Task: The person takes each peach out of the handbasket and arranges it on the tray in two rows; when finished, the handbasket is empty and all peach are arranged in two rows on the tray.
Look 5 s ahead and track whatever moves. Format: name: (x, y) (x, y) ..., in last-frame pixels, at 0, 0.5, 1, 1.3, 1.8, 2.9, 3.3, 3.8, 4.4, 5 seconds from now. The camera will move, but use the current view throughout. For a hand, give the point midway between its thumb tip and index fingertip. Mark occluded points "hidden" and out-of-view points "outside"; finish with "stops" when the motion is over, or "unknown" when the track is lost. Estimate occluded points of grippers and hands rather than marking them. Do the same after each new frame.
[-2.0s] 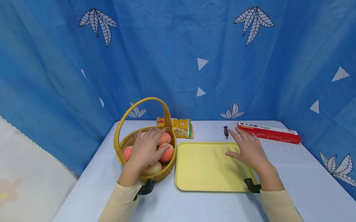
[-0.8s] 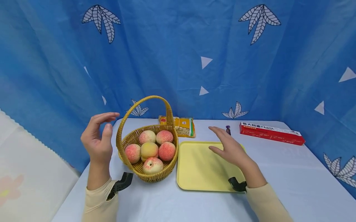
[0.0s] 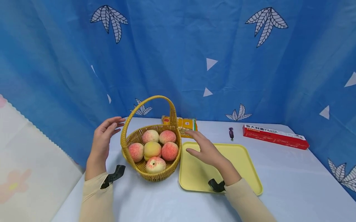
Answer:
yellow peach with a pink blush: (152, 150) (152, 150) (152, 150) (152, 150) (152, 150) (152, 147) (152, 147) (158, 148) (168, 147) (189, 137)
left hand: (116, 121) (127, 128) (130, 132) (132, 135) stops
right hand: (184, 142) (165, 143) (152, 144) (149, 149) (147, 149) (149, 146) (149, 145) (155, 145) (165, 144) (187, 134)

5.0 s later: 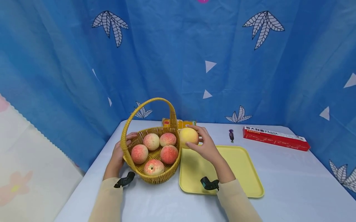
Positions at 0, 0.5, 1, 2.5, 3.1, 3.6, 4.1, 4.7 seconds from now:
yellow peach with a pink blush: (189, 138) (194, 140) (196, 146) (193, 149) stops
right hand: (186, 136) (193, 138) (193, 145) (190, 146) (186, 139) (169, 150) (166, 152) (162, 155)

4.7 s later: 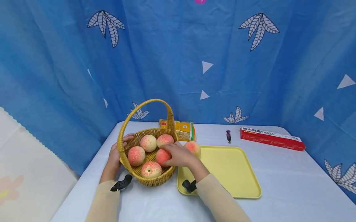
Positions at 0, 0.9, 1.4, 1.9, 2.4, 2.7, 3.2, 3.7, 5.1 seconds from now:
reddish-pink peach: (164, 157) (161, 155) (162, 152) (164, 151) (165, 152) (170, 150) (185, 148) (202, 143) (212, 149)
right hand: (160, 157) (157, 156) (160, 151) (160, 150) (161, 152) (168, 150) (181, 148) (199, 140) (209, 145)

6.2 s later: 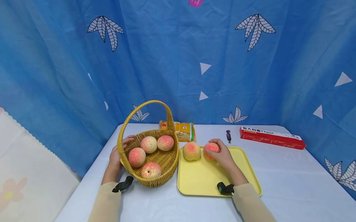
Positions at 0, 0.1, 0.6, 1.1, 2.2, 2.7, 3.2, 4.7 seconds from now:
right hand: (208, 146) (208, 147) (209, 146) (209, 145) (208, 138) (196, 140) (182, 147) (145, 164)

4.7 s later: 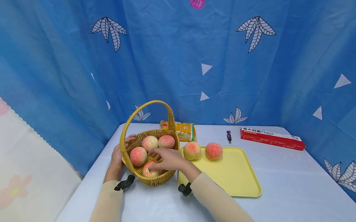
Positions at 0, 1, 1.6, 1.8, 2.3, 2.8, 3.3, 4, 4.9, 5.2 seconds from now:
cream and pink peach with a dark stem spot: (152, 170) (152, 169) (152, 166) (152, 164) (152, 161) (153, 156) (157, 151) (174, 150) (197, 142) (203, 140)
right hand: (146, 163) (147, 171) (148, 164) (147, 161) (146, 159) (150, 154) (154, 151) (172, 149) (195, 141) (201, 139)

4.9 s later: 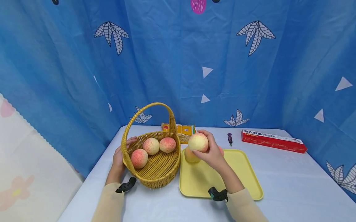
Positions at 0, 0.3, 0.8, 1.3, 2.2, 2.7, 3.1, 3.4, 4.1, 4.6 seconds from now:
cream and pink peach with a dark stem spot: (198, 144) (204, 142) (212, 140) (223, 139) (234, 145) (234, 151) (235, 153) (236, 154) stops
right hand: (196, 142) (202, 140) (210, 137) (222, 134) (231, 143) (231, 150) (231, 152) (231, 152) stops

